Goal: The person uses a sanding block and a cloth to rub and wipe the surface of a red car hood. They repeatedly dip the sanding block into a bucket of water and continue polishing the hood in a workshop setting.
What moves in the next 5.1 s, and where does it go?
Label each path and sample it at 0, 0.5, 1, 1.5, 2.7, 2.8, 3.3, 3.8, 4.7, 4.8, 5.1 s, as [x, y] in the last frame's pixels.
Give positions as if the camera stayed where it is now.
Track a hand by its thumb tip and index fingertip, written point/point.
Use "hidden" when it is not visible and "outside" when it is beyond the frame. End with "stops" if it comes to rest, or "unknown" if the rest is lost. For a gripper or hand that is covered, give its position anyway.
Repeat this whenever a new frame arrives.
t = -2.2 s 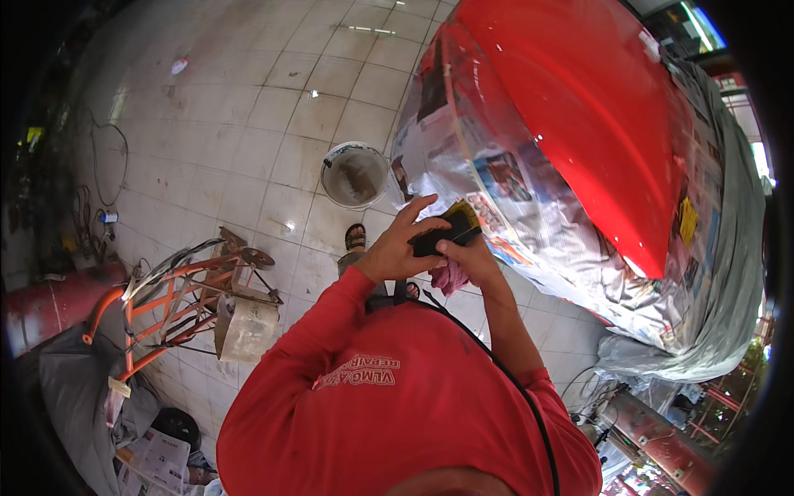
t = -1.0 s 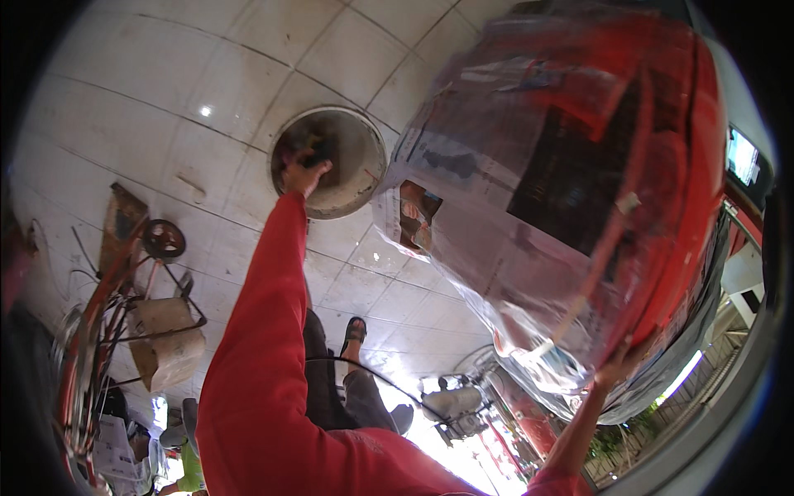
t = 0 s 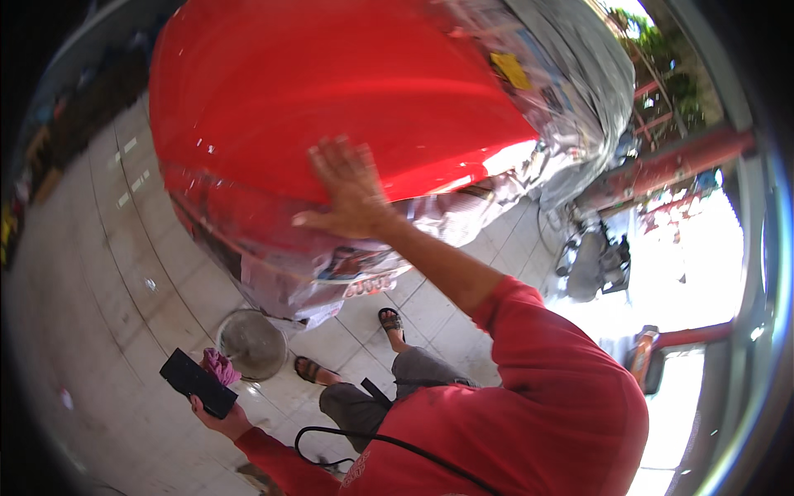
black sanding block with sandpaper: [198, 383] [406, 142] [369, 145] [375, 143] [397, 135] [467, 131] [390, 133] [328, 137] [395, 163] [403, 160] [211, 148]
pink cloth: [220, 366] [412, 144] [441, 122] [509, 125] [496, 102] [496, 98] [509, 112] [513, 118] [511, 121] [514, 120] [509, 116]
left hand: [202, 400]/[192, 390] [415, 163]/[392, 119] [380, 158]/[364, 134] [385, 163]/[380, 132] [402, 150]/[403, 123] [464, 145]/[472, 128] [397, 152]/[403, 124] [348, 158]/[352, 124] [375, 172]/[367, 140] [391, 175]/[385, 143] [232, 156]/[215, 144]
right hand: [294, 226]/[314, 149] [427, 114]/[388, 130] [423, 139]/[444, 106] [499, 132]/[514, 116] [489, 106]/[497, 106] [490, 104]/[498, 103] [505, 115]/[514, 114] [509, 118]/[515, 113] [509, 122]/[518, 119] [511, 121]/[519, 118] [504, 116]/[515, 113]

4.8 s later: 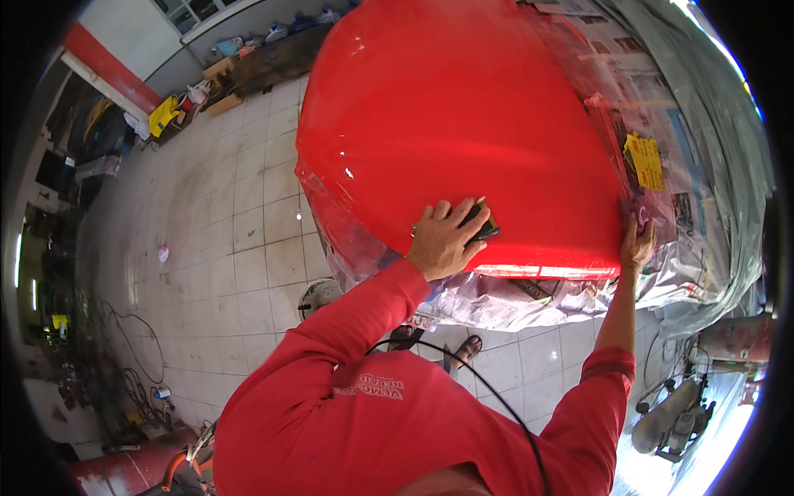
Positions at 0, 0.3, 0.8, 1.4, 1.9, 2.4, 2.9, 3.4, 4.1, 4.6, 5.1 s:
black sanding block with sandpaper: [478, 222] [329, 154] [339, 157] [346, 171] [329, 172] [362, 164] [406, 192] [499, 202] [536, 201] [596, 220] [605, 231]
pink cloth: [640, 216] [638, 209] [637, 206] [640, 211] [643, 209] [637, 216] [631, 209] [629, 207] [616, 214] [645, 202] [678, 187]
left hand: [462, 231]/[465, 199] [344, 166]/[334, 151] [354, 168]/[339, 152] [358, 179]/[337, 166] [335, 177]/[320, 173] [373, 177]/[369, 152] [418, 210]/[428, 181] [489, 217]/[509, 197] [533, 219]/[545, 192] [592, 233]/[595, 206] [604, 235]/[600, 210]
right hand: [634, 217]/[648, 216] [630, 207]/[647, 208] [630, 205]/[639, 207] [634, 207]/[644, 209] [634, 207]/[645, 209] [629, 213]/[639, 214] [623, 211]/[636, 207] [621, 208]/[635, 204] [605, 218]/[623, 209] [646, 214]/[649, 195] [682, 202]/[674, 179]

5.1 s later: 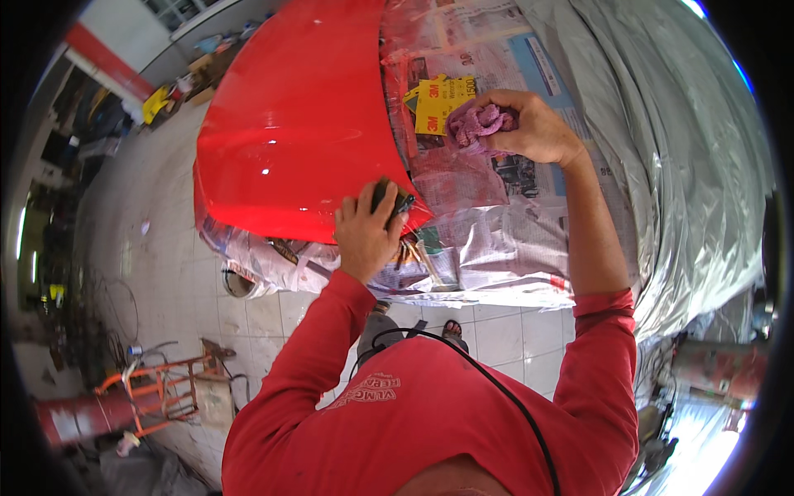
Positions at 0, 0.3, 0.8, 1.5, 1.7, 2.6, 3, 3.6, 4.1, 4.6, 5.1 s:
black sanding block with sandpaper: [391, 201] [395, 204] [396, 208] [368, 154] [385, 207] [324, 190] [396, 199] [326, 189] [313, 188] [257, 201] [258, 210]
pink cloth: [476, 125] [484, 116] [479, 113] [469, 117] [476, 118] [489, 128] [407, 120] [360, 137] [346, 137] [343, 137] [338, 140]
left hand: [389, 206]/[378, 177] [404, 213]/[390, 187] [406, 209]/[390, 184] [383, 176]/[376, 148] [387, 210]/[380, 180] [336, 199]/[317, 181] [392, 208]/[376, 186] [349, 192]/[324, 178] [335, 194]/[310, 183] [273, 191]/[247, 203] [272, 204]/[257, 220]
right hand: [486, 145]/[471, 116] [487, 121]/[469, 101] [480, 118]/[463, 98] [473, 123]/[454, 103] [475, 123]/[458, 104] [494, 126]/[474, 109] [407, 129]/[401, 108] [364, 165]/[349, 122] [348, 158]/[340, 122] [345, 157]/[337, 121] [341, 162]/[331, 126]

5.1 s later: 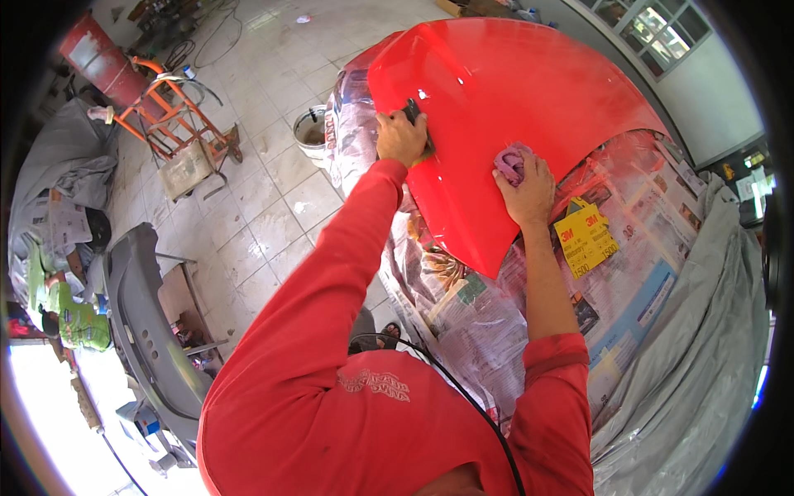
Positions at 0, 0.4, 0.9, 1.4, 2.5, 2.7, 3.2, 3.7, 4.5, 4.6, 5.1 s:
black sanding block with sandpaper: [413, 118] [390, 96] [382, 87] [392, 150] [380, 137] [416, 139] [408, 181] [328, 234] [326, 155] [327, 155] [398, 118]
pink cloth: [512, 162] [513, 166] [520, 173] [529, 184] [523, 173] [531, 180] [396, 226] [292, 238] [298, 175] [301, 174] [256, 294]
left hand: [426, 128]/[402, 121] [405, 98]/[385, 102] [398, 94]/[382, 91] [405, 118]/[394, 120] [383, 156]/[385, 127] [408, 155]/[423, 127] [415, 177]/[437, 172] [312, 232]/[346, 236] [290, 162]/[337, 159] [293, 157]/[333, 159] [391, 128]/[405, 130]
right hand: [495, 174]/[521, 150] [499, 178]/[525, 154] [506, 190]/[531, 165] [513, 199]/[539, 174] [504, 183]/[533, 162] [517, 191]/[538, 176] [377, 225]/[433, 226] [295, 219]/[326, 231] [313, 151]/[349, 167] [314, 151]/[350, 172] [246, 311]/[273, 306]

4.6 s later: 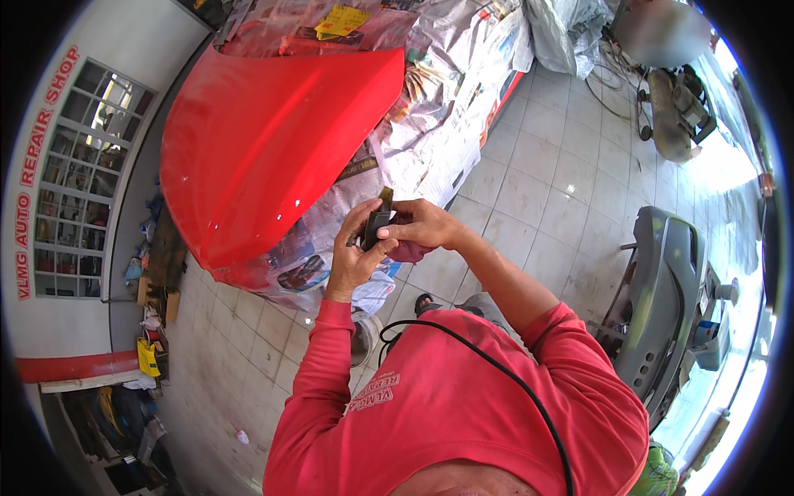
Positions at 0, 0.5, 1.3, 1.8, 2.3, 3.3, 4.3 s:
black sanding block with sandpaper: [377, 219] [307, 202] [368, 94] [361, 112] [322, 172] [302, 164] [290, 151]
pink cloth: [407, 249] [538, 256] [540, 249] [532, 249] [538, 239] [371, 65] [365, 66]
left hand: [396, 242]/[378, 202] [319, 209]/[317, 187] [374, 109]/[375, 88] [366, 124]/[372, 102] [334, 177]/[336, 155] [303, 171]/[279, 163] [299, 165]/[283, 143]
right hand: [379, 235]/[381, 209] [559, 251]/[537, 235] [558, 241]/[545, 238] [549, 240]/[538, 240] [551, 230]/[541, 231] [361, 81]/[363, 56] [357, 76]/[357, 57]

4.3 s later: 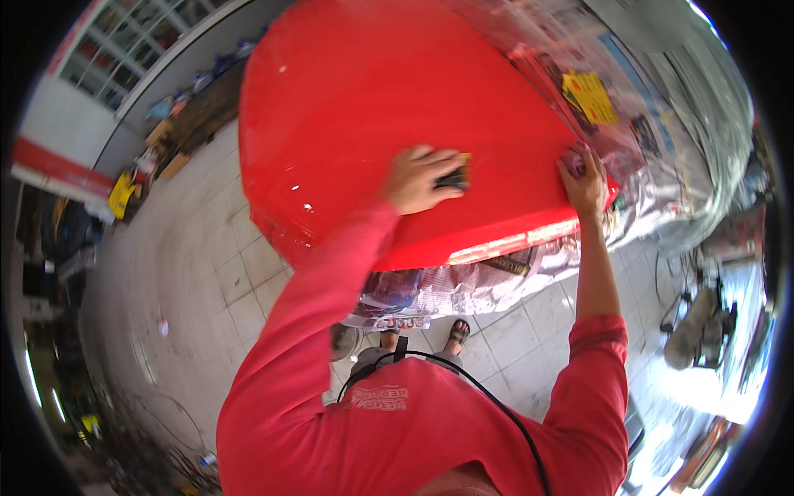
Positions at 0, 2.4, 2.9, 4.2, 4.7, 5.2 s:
black sanding block with sandpaper: [452, 174] [430, 195] [367, 220] [448, 133] [539, 121] [339, 189]
pink cloth: [574, 161] [596, 170] [607, 168] [591, 167] [578, 160] [586, 168]
left hand: [448, 196]/[450, 159] [392, 223]/[382, 192] [369, 233]/[353, 206] [444, 150]/[452, 133] [532, 132]/[547, 121] [350, 198]/[351, 174]
right hand: [560, 162]/[575, 146] [583, 163]/[593, 159] [595, 158]/[609, 154] [581, 161]/[594, 153] [570, 158]/[586, 151] [578, 161]/[592, 156]

